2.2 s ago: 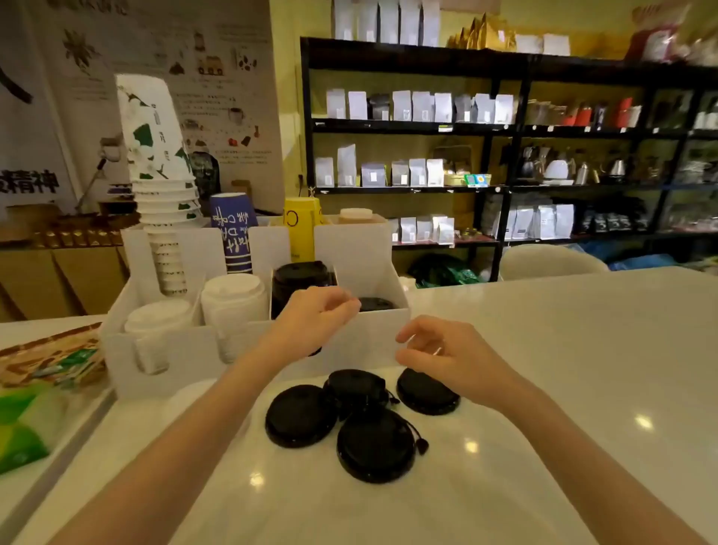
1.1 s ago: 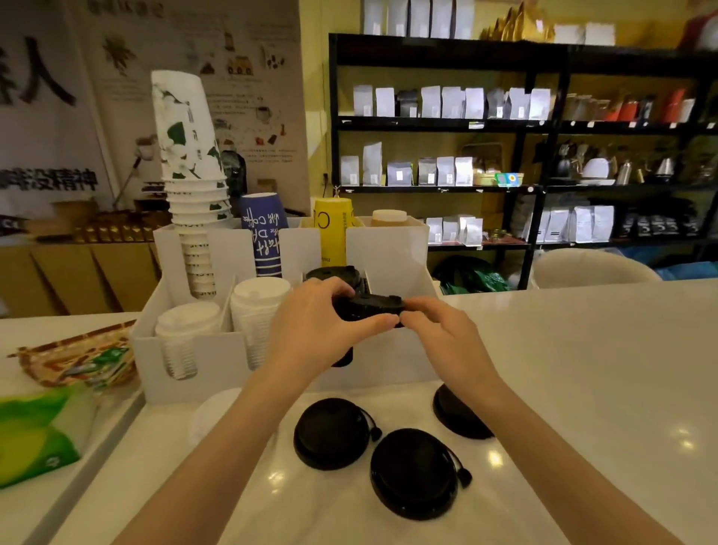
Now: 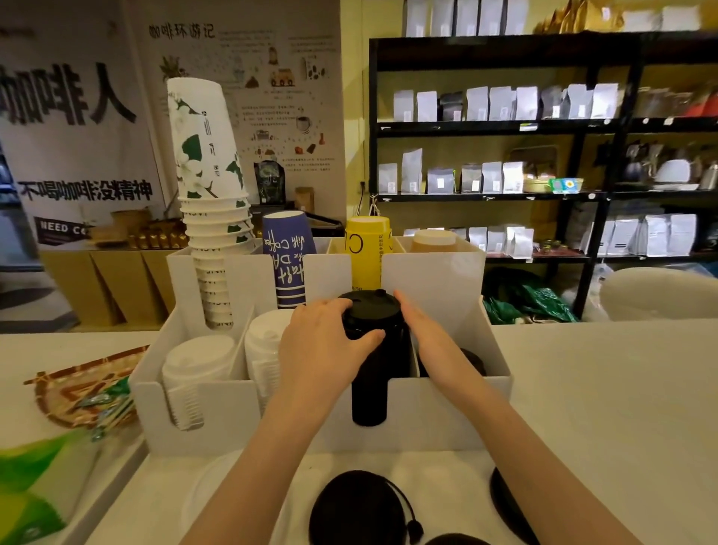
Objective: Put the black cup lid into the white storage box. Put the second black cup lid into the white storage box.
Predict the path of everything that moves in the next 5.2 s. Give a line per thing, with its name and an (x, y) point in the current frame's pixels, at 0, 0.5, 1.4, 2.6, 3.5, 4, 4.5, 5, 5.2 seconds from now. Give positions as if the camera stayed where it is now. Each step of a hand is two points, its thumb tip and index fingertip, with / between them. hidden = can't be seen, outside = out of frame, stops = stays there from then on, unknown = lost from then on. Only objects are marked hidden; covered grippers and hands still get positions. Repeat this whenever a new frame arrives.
black cup lid: (371, 306) (369, 310) (363, 324) (363, 324) hidden hidden hidden hidden hidden
black cup lid: (457, 539) (457, 539) (457, 539) (438, 435) (362, 299) (370, 307) (371, 308) (363, 310) (363, 310)
left hand: (385, 322)/(354, 287) (380, 320)/(355, 291) (403, 374)/(395, 348) outside/(443, 422) (383, 316)/(350, 279) (395, 320)/(363, 288) (388, 333)/(356, 294) (388, 514)/(379, 431) outside/(361, 454)
right hand: (402, 299)/(393, 283) (410, 298)/(381, 310) (485, 488)/(480, 420) (502, 507)/(477, 496) (407, 285)/(392, 301) (411, 290)/(391, 302) (400, 301)/(384, 313) (373, 449)/(354, 428) (380, 475)/(365, 451)

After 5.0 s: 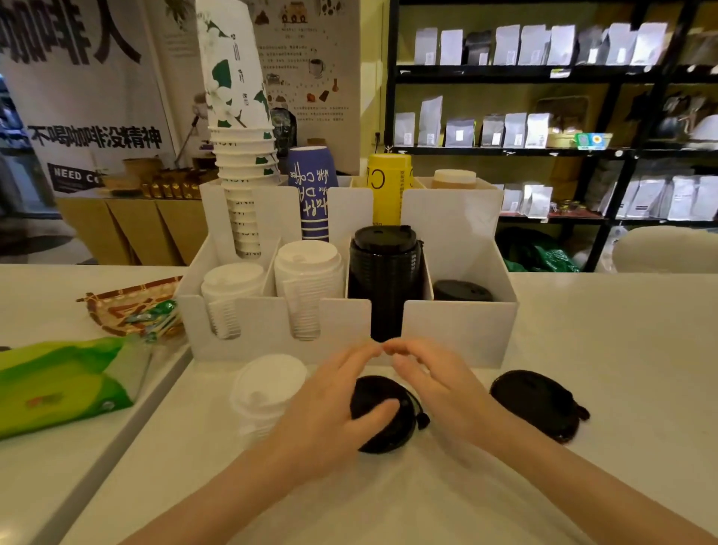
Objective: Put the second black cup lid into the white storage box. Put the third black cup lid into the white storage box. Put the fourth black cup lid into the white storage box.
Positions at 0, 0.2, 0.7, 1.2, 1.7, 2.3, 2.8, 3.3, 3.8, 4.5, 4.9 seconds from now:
black cup lid: (383, 414) (384, 413) (384, 409) (385, 293) (385, 220) (393, 233) (393, 233) (387, 234) (387, 234) (387, 234) hidden
black cup lid: (535, 405) (535, 405) (535, 405) (535, 405) (535, 405) (535, 405) (535, 405) (535, 405) (538, 406) (493, 257) (403, 209)
left hand: (404, 396)/(397, 336) (396, 437)/(379, 358) (412, 450)/(382, 372) (428, 324)/(379, 252) (414, 227)/(375, 192) (417, 244)/(385, 214) (413, 249)/(382, 208) (536, 361)/(533, 318) (551, 441)/(531, 370) (522, 285)/(481, 229) (418, 228)/(387, 191)
right hand: (391, 352)/(374, 338) (396, 374)/(382, 360) (421, 367)/(398, 383) (440, 251)/(408, 249) (433, 202)/(404, 200) (419, 220)/(404, 224) (437, 226)/(419, 219) (575, 314)/(550, 301) (591, 370)/(578, 403) (562, 224)/(518, 228) (454, 202)/(428, 193)

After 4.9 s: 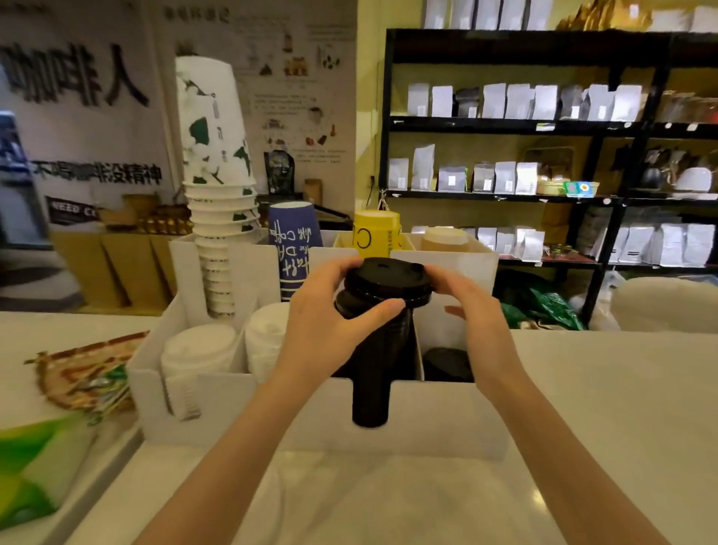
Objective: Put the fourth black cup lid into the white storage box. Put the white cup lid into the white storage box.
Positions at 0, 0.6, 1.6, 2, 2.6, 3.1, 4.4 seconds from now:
black cup lid: (387, 281) (371, 292) (373, 298) (371, 298) stops
stack of white cup lids: (256, 506) (256, 506) (256, 506) (256, 506) (256, 506) (205, 514) (184, 328)
left hand: (403, 305)/(369, 259) (369, 312)/(355, 275) (386, 314)/(357, 280) (378, 327)/(353, 279) (227, 540)/(184, 426) outside/(197, 439) (209, 347)/(178, 309)
right hand: (443, 275)/(414, 262) (426, 284)/(395, 279) (415, 298)/(392, 305) (401, 302)/(409, 264) (250, 453)/(257, 424) (238, 470)/(225, 482) (214, 302)/(216, 299)

